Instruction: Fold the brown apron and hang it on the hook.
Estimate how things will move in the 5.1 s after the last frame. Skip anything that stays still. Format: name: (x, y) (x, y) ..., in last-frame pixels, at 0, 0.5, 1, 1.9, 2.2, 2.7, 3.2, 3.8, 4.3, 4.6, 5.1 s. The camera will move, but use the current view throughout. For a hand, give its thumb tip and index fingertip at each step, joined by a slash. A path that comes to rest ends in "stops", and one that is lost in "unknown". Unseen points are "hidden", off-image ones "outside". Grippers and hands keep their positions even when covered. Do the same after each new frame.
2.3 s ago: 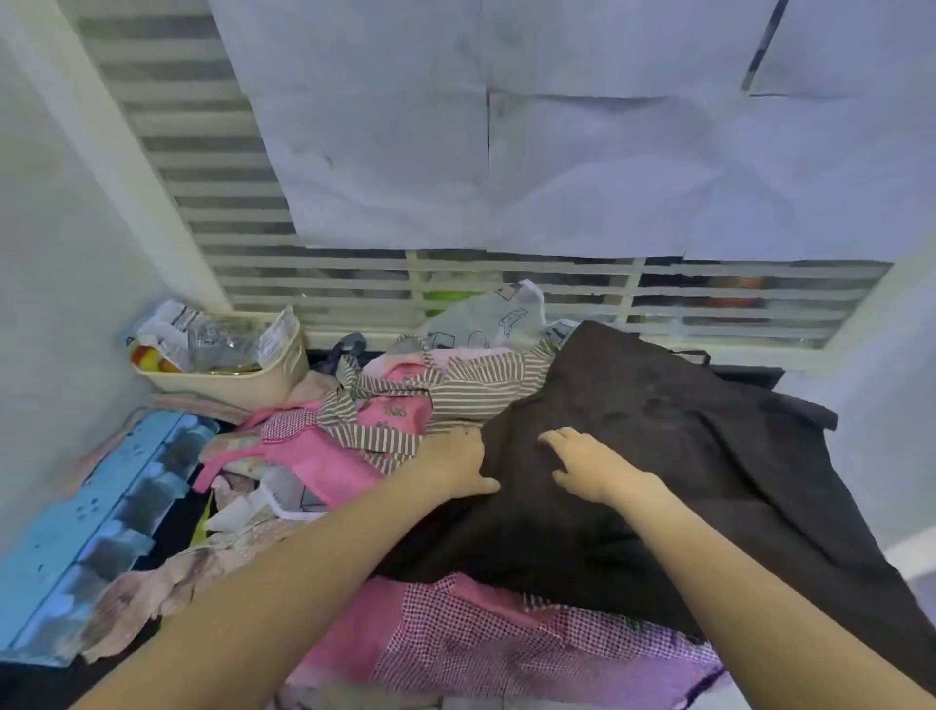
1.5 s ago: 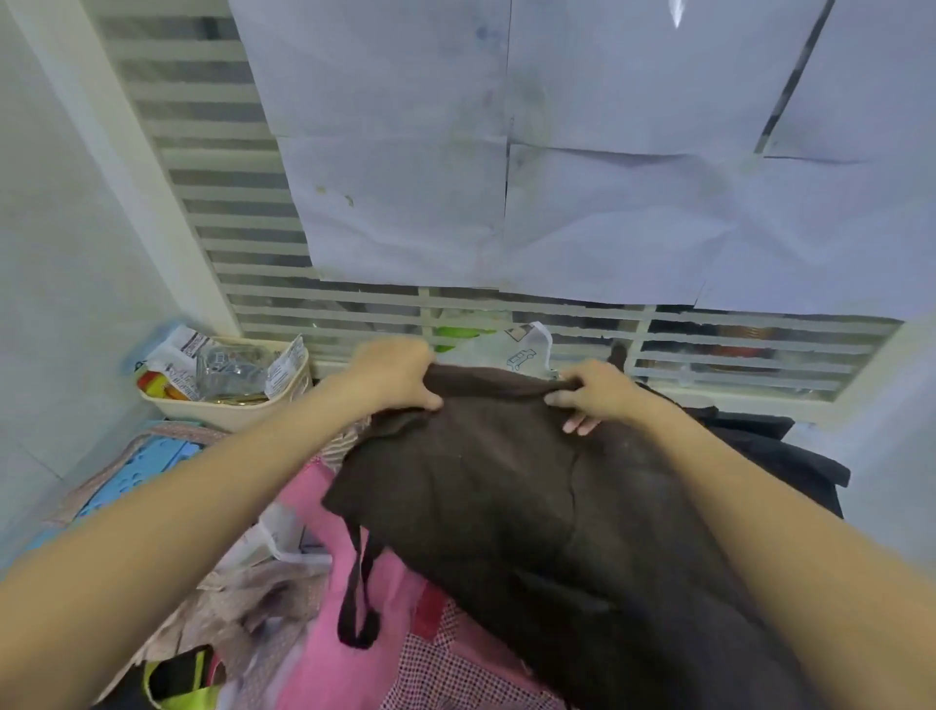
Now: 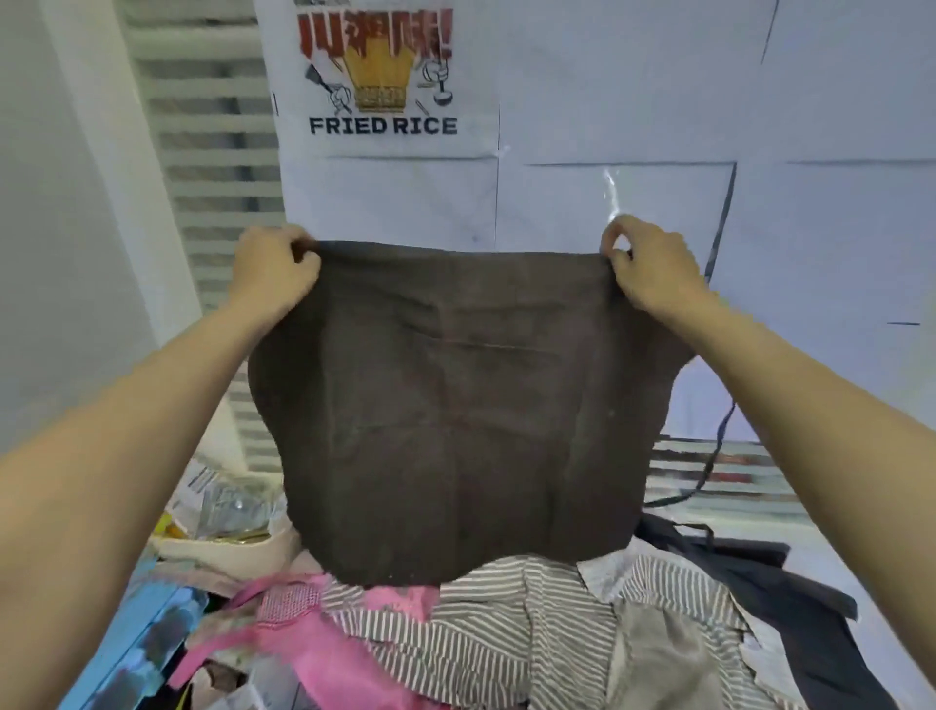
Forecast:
brown apron: (461, 410) (508, 444) (667, 364) (554, 615) (548, 593) (571, 603) (573, 618) (561, 656) (557, 638) (538, 612) (534, 614)
left hand: (315, 253)/(317, 252) (419, 323)/(384, 341) (521, 218)/(504, 237) (409, 600)/(416, 557) (459, 665)/(483, 601) (527, 583)/(519, 584) (460, 657)/(460, 685) outside (436, 664)/(462, 671) (419, 605)/(437, 604) (414, 638)/(396, 653)
right hand: (618, 245)/(602, 249) (701, 328)/(712, 317) (746, 301)/(775, 327) (508, 700)/(508, 686) (526, 609)/(522, 598) (530, 599)/(533, 593) outside (590, 579)/(583, 566) outside (576, 631)/(594, 628) (548, 617)/(549, 606)

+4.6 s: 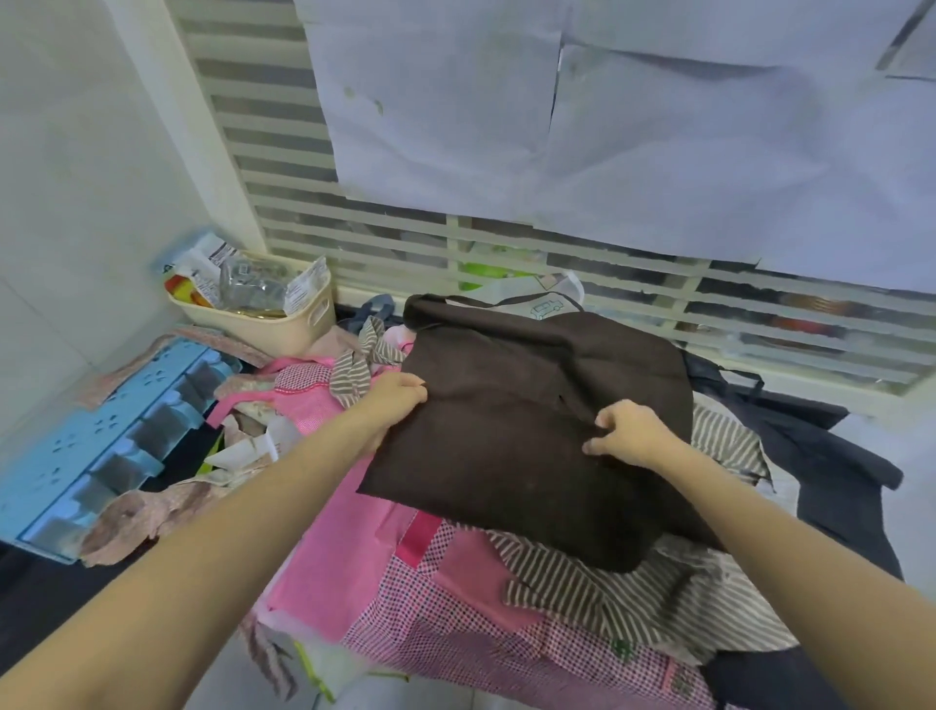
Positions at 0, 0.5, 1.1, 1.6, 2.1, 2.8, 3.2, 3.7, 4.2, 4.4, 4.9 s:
brown apron: (541, 425) (538, 426) (538, 417) (535, 422) (539, 430) (586, 458) (658, 524) (663, 521) (681, 513) (671, 515) (680, 521)
left hand: (421, 398)/(437, 399) (411, 425)/(391, 433) (400, 401)/(412, 423) (422, 397)/(423, 359) (506, 426)/(502, 411) (570, 477)/(566, 467) (613, 518)/(607, 520) (597, 516)/(603, 527) (542, 427)/(535, 382) (548, 422)/(508, 394) (613, 470)/(614, 462)
right hand: (579, 448)/(598, 448) (554, 432)/(558, 424) (561, 417)/(560, 409) (601, 429)/(609, 409) (669, 466)/(675, 461) (817, 491)/(806, 492) (810, 539)/(799, 506) (688, 486)/(686, 484) (752, 506)/(748, 522) (738, 561)/(754, 568) (812, 566)/(791, 552)

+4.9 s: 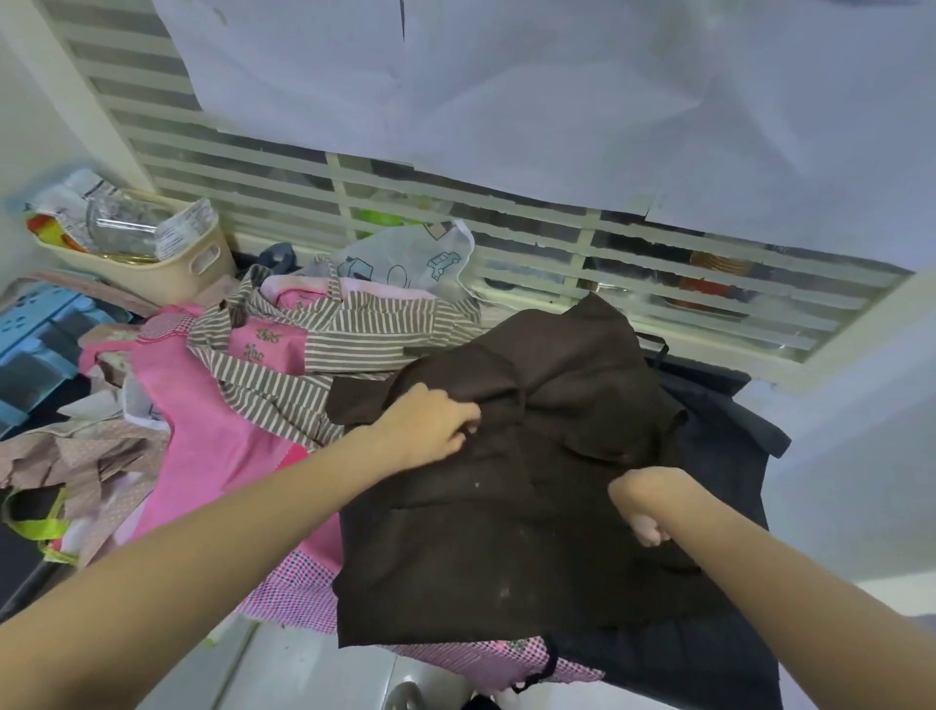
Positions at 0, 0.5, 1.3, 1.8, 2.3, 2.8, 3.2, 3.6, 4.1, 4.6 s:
brown apron: (534, 483) (513, 479) (524, 500) (496, 503) (473, 503) (491, 481) (491, 465) (508, 494) (504, 503) (513, 516)
left hand: (467, 431)/(473, 422) (349, 351)/(362, 373) (395, 348)/(389, 324) (416, 331)/(413, 318) (357, 395)/(363, 376) (372, 373)/(394, 337) (386, 336)/(373, 334) (335, 372)/(314, 369) (386, 507)/(387, 452) (394, 451)/(391, 448)
right hand: (655, 529)/(646, 515) (490, 380)/(453, 339) (608, 378)/(588, 366) (385, 364)/(403, 328) (386, 317)/(392, 311) (385, 255)/(406, 273) (361, 260)/(372, 269) (447, 495)/(410, 463) (407, 464)/(390, 449) (487, 480)/(526, 441)

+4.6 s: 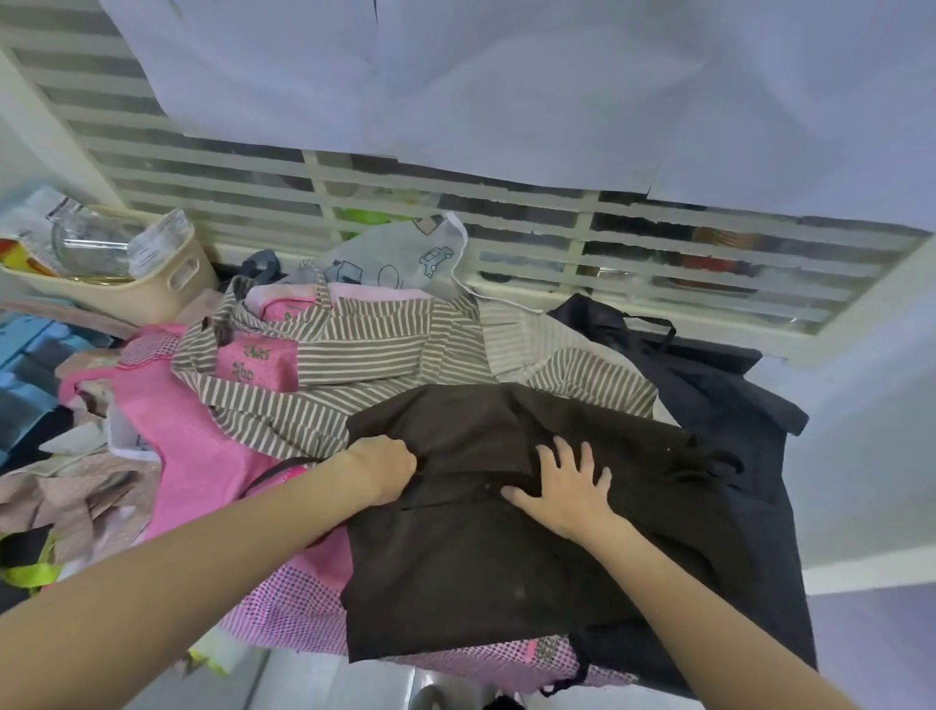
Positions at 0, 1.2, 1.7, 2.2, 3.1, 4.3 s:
brown apron: (534, 520) (551, 501) (550, 489) (548, 503) (555, 504) (531, 507)
left hand: (404, 461)/(400, 457) (436, 408)/(438, 396) (379, 360)/(390, 361) (548, 474)/(574, 450) (508, 457)/(543, 424) (431, 417)/(436, 402)
right hand: (504, 485)/(541, 439) (657, 353)/(636, 356) (668, 351)/(656, 346) (669, 466)/(656, 429) (672, 393)/(661, 392) (407, 372)/(382, 368)

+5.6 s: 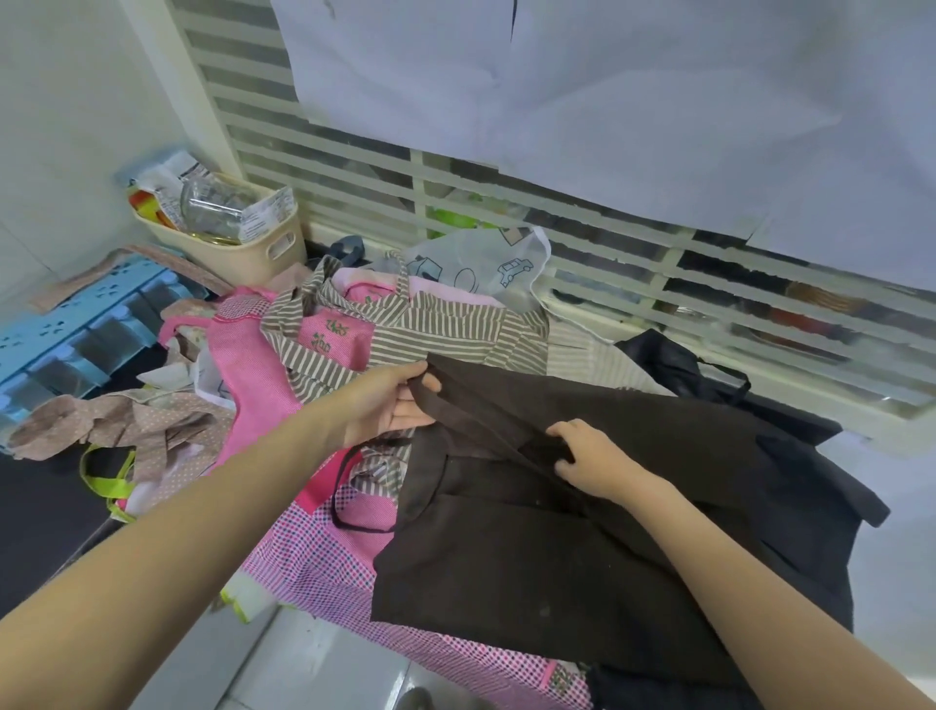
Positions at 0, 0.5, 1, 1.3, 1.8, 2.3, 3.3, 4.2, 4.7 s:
brown apron: (570, 520) (563, 512) (527, 522) (490, 496) (485, 513) (502, 525) (507, 508) (492, 518) (478, 507)
left hand: (425, 365)/(440, 387) (216, 234)/(225, 225) (406, 427)/(403, 375) (277, 305)/(262, 309) (384, 432)/(410, 420) (427, 456)/(445, 387) (413, 411)/(402, 377) (370, 425)/(396, 396) (292, 447)/(322, 410)
right hand: (552, 459)/(542, 430) (672, 379)/(666, 383) (601, 391)/(602, 391) (639, 391)/(642, 396) (606, 549)/(593, 493) (661, 506)/(643, 444) (580, 450)/(561, 419) (450, 436)/(448, 449) (426, 426)/(406, 437)

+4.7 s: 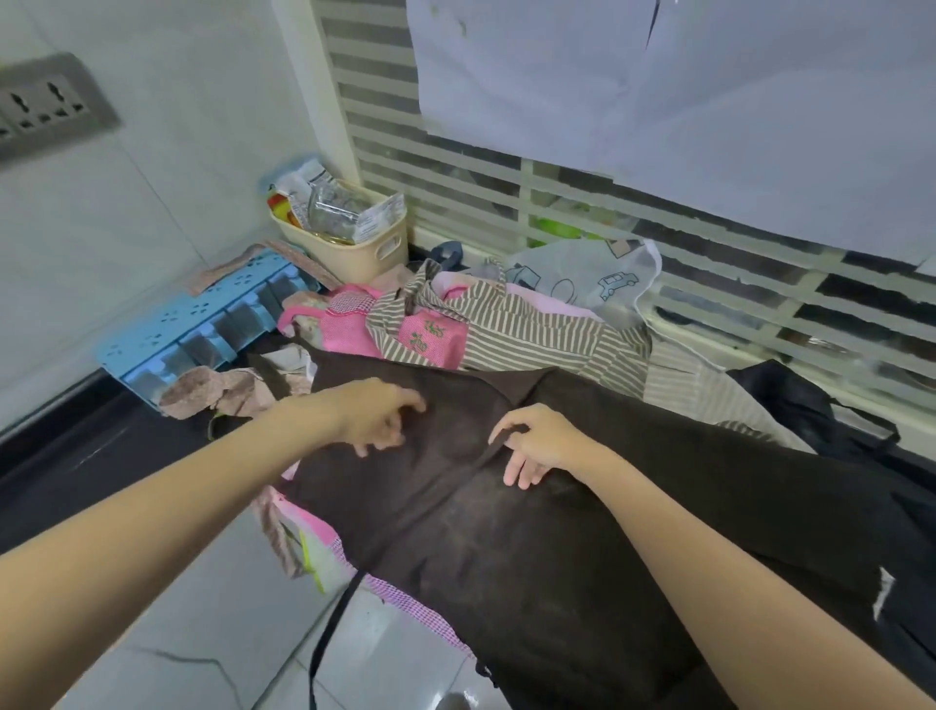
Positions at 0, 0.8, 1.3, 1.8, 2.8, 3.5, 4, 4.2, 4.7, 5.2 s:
brown apron: (563, 527) (567, 540) (564, 535) (588, 526) (545, 536) (579, 533) (568, 532) (563, 542) (530, 524) (536, 532)
left hand: (390, 439)/(418, 407) (485, 416)/(532, 393) (506, 362)/(516, 359) (485, 385)/(511, 342) outside/(611, 639) (502, 528)/(486, 528) (438, 531)/(429, 532) (472, 482)/(466, 494) (346, 451)/(343, 446) (322, 416)/(310, 408)
right hand: (515, 436)/(495, 444) (692, 509)/(695, 526) (740, 491)/(739, 476) (746, 453)/(750, 417) (660, 633)/(665, 621) (836, 635)/(809, 610) (552, 465)/(550, 457) (460, 504)/(448, 458) (505, 372)/(518, 377) (518, 253)/(518, 253)

